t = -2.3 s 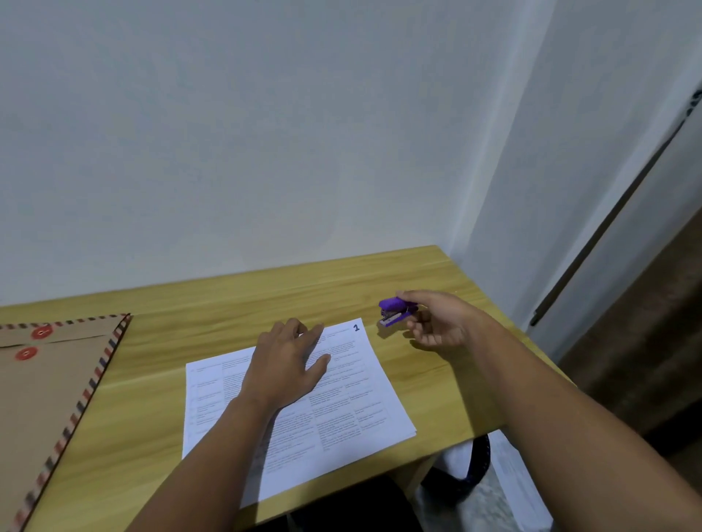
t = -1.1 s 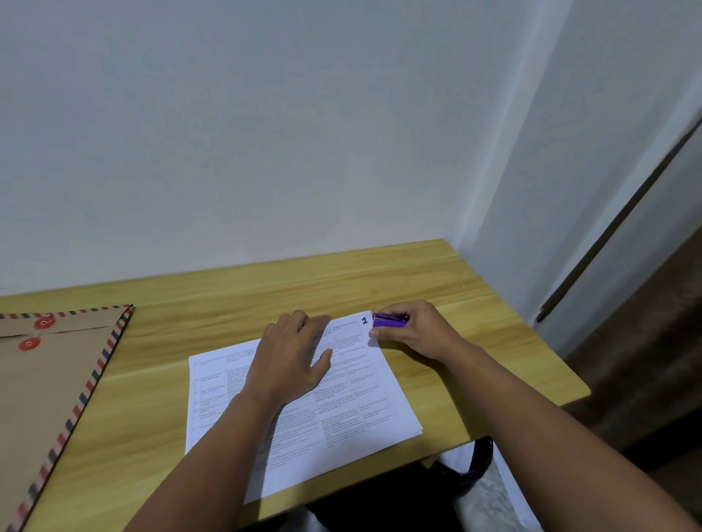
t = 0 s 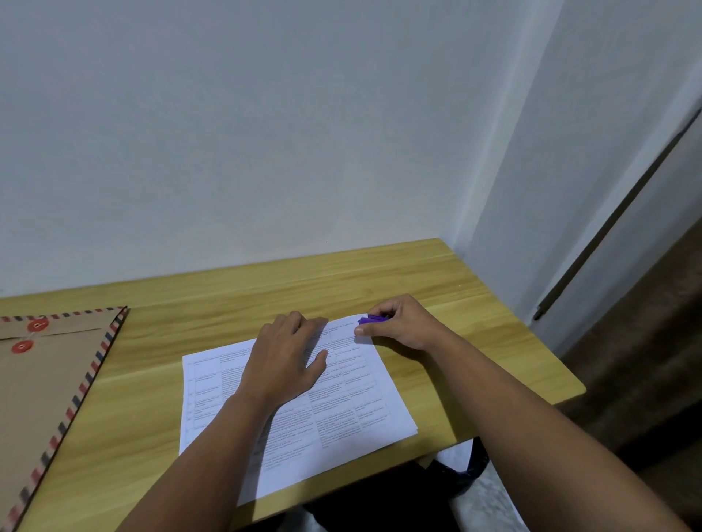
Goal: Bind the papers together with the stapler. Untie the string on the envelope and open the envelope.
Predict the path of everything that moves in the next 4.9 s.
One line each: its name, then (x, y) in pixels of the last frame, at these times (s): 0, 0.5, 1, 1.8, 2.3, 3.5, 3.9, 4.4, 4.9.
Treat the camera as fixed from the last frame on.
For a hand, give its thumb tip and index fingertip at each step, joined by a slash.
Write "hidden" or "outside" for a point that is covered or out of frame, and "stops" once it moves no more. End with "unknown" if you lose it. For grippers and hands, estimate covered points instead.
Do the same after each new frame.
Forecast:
purple stapler: (375, 320) (375, 319) (447, 321) stops
brown string-tie envelope: (37, 401) (37, 401) (37, 401) outside outside (98, 479) (91, 474) (89, 474) (66, 491)
left hand: (324, 354)/(323, 323) (325, 354)/(323, 324) (339, 348)/(339, 327) outside (41, 415)/(30, 383) (57, 393)/(57, 363) (55, 392)/(55, 361) (53, 393)/(55, 362) (48, 394)/(53, 361)
right hand: (356, 330)/(367, 331) (359, 335)/(371, 331) (428, 319)/(449, 315) (292, 326)/(312, 300) (89, 409)/(117, 362) (141, 345)/(125, 337) (105, 347)/(104, 354) (95, 348)/(108, 347) (106, 388)/(100, 389)

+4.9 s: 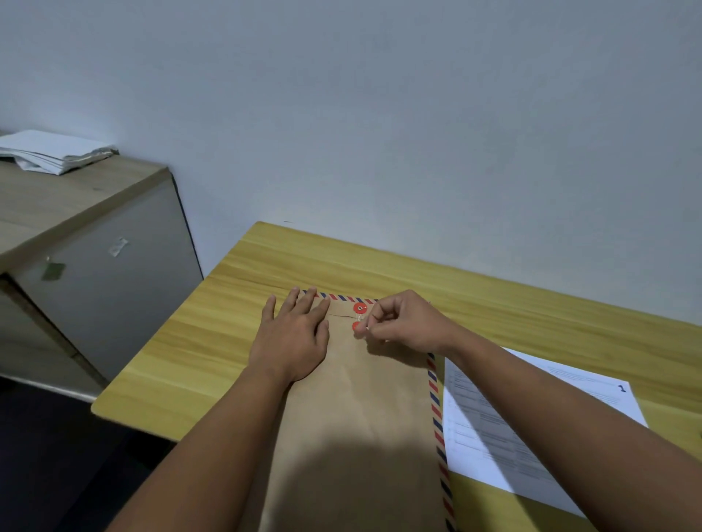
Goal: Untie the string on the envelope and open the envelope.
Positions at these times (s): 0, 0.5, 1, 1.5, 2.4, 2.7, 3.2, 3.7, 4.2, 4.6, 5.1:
left hand: (324, 320)/(327, 294) (322, 320)/(326, 295) (321, 321)/(327, 297) (320, 319)/(326, 295) (321, 320)/(326, 295) (321, 320)/(326, 295) (320, 320)/(326, 296) (321, 321)/(327, 296) (321, 319)/(327, 295) (322, 320)/(327, 294) (333, 324)/(342, 303)
right hand: (370, 337)/(374, 338) (403, 301)/(400, 297) (337, 297)/(342, 300) (395, 315)/(395, 314) (381, 276)/(380, 279) (371, 318)/(379, 321) (385, 332)/(399, 329) (345, 305)/(352, 310) (371, 281)/(370, 287) (370, 268)/(370, 272) (374, 276)/(373, 280)

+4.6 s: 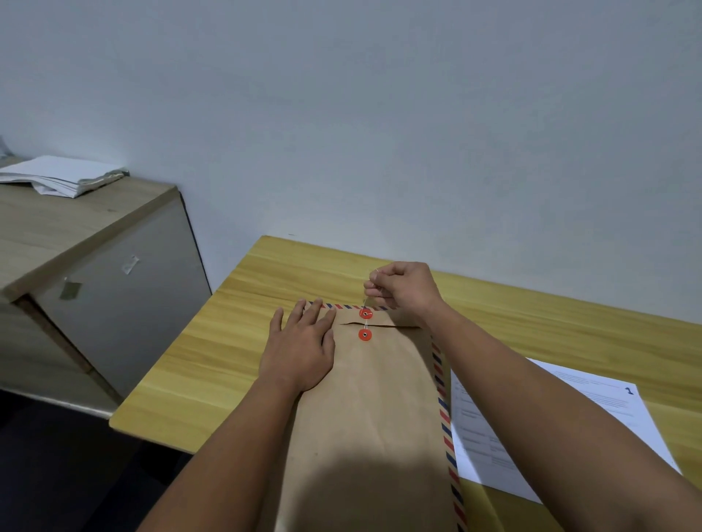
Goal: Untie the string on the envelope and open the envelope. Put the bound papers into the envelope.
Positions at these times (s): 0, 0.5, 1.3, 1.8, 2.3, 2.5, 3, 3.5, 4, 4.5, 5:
brown string-tie envelope: (363, 415) (362, 416) (361, 419) (362, 418) (362, 415) (361, 412) (353, 396) (326, 352) (338, 372) (342, 358) (326, 343)
left hand: (329, 330)/(333, 305) (340, 334)/(348, 313) (335, 329)/(340, 308) (335, 332)/(339, 310) (335, 333)/(331, 322) (334, 334)/(331, 326) (337, 325)/(332, 295) (435, 366)/(398, 326) (440, 409)/(421, 345) (416, 374)/(430, 339) (405, 362)/(412, 325)
right hand: (374, 278)/(374, 282) (378, 285)/(378, 289) (386, 328)/(399, 331) (361, 366)/(364, 369) (429, 268)/(425, 273) (378, 291)/(387, 262) (387, 287)/(390, 299) (448, 347)/(446, 362) (464, 388)/(449, 388) (472, 377)/(465, 342) (586, 421)/(657, 410)

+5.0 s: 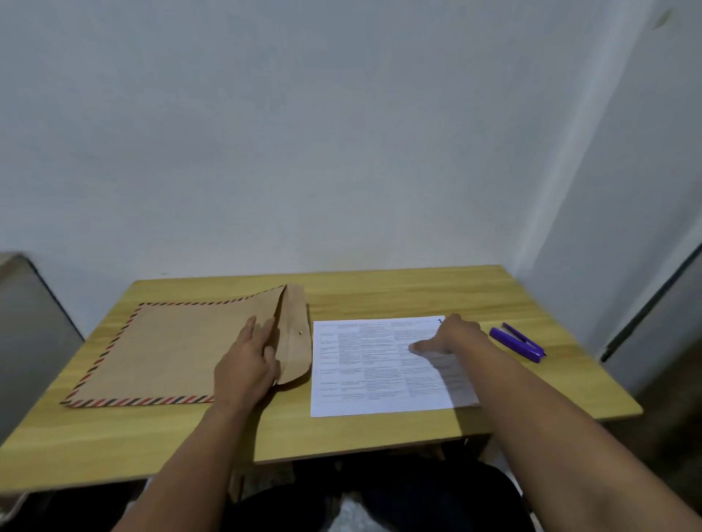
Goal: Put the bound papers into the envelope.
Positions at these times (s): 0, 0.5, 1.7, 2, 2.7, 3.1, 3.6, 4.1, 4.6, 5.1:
stack of printed papers: (391, 364) (386, 366) (349, 303) (351, 301) (329, 308) (328, 313) hidden hidden hidden hidden
brown string-tie envelope: (192, 351) (185, 353) (175, 351) (182, 344) (215, 344) (222, 346) (259, 333) (253, 349) (323, 382) (322, 383)
left hand: (267, 347)/(269, 317) (260, 345)/(261, 316) (256, 341)/(263, 310) (261, 345)/(266, 313) (291, 331)/(295, 303) (300, 326)/(302, 295) (328, 318)/(332, 283) (327, 331)/(326, 303) (321, 341)/(319, 330) (335, 343)/(315, 318)
right hand: (407, 348)/(455, 327) (408, 356)/(452, 345) (411, 270)/(401, 242) (409, 268)/(402, 240) (369, 281)/(364, 249) (346, 295)/(345, 276) (336, 308)/(325, 315) (355, 329)/(368, 309) (392, 315)/(385, 314) (339, 319)/(337, 312)

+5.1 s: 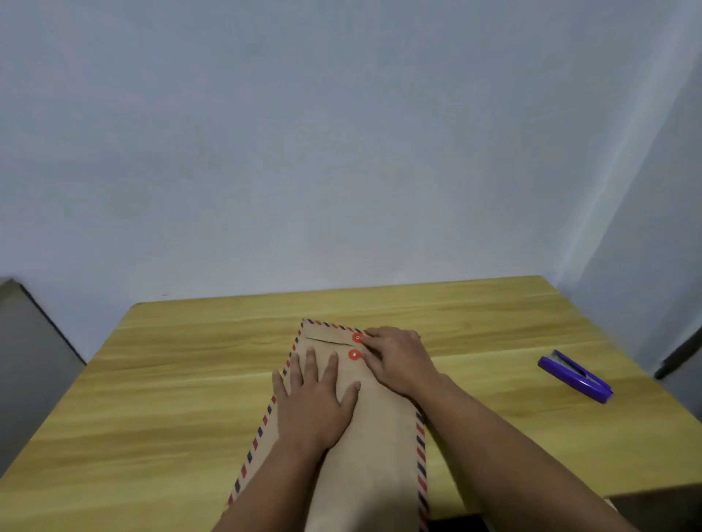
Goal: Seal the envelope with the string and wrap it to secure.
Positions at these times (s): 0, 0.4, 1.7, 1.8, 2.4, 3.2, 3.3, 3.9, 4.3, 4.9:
brown string-tie envelope: (342, 428) (356, 431) (364, 433) (365, 434) (362, 438) stops
left hand: (356, 381)/(333, 348) (346, 367)/(337, 337) (343, 366)/(333, 338) (343, 366)/(332, 338) (342, 366)/(332, 339) (342, 367)/(330, 340) (342, 367)/(330, 340) (322, 363)/(325, 340) stops
right hand: (360, 349)/(357, 338) (373, 354)/(370, 352) (363, 311)/(359, 308) (370, 301)/(366, 298) (400, 235)/(403, 241) (383, 358)/(387, 369) (381, 361)/(387, 373) (362, 363)/(361, 372) (347, 340)/(347, 348) (371, 334)/(375, 341)

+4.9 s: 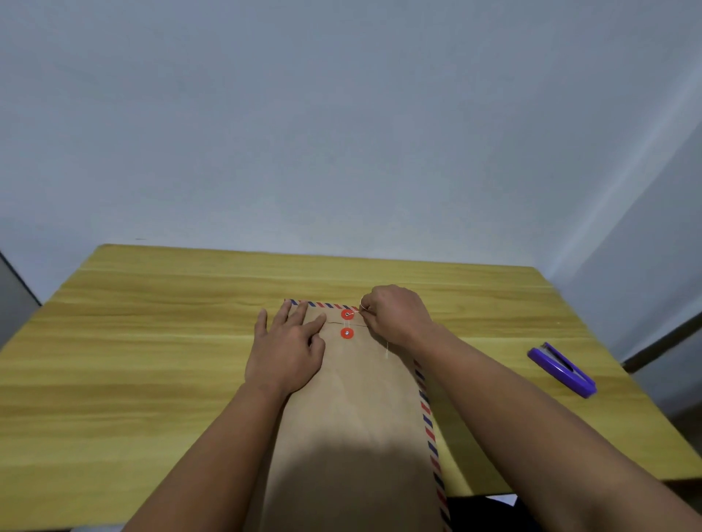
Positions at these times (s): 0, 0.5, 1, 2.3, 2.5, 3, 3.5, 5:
right hand: (365, 307)/(368, 314) (346, 325)/(351, 337) (344, 336)/(345, 347) (363, 347)/(361, 350) (347, 342)/(348, 354) (341, 311)/(342, 315) (360, 313)/(362, 316) (382, 327)/(379, 336)

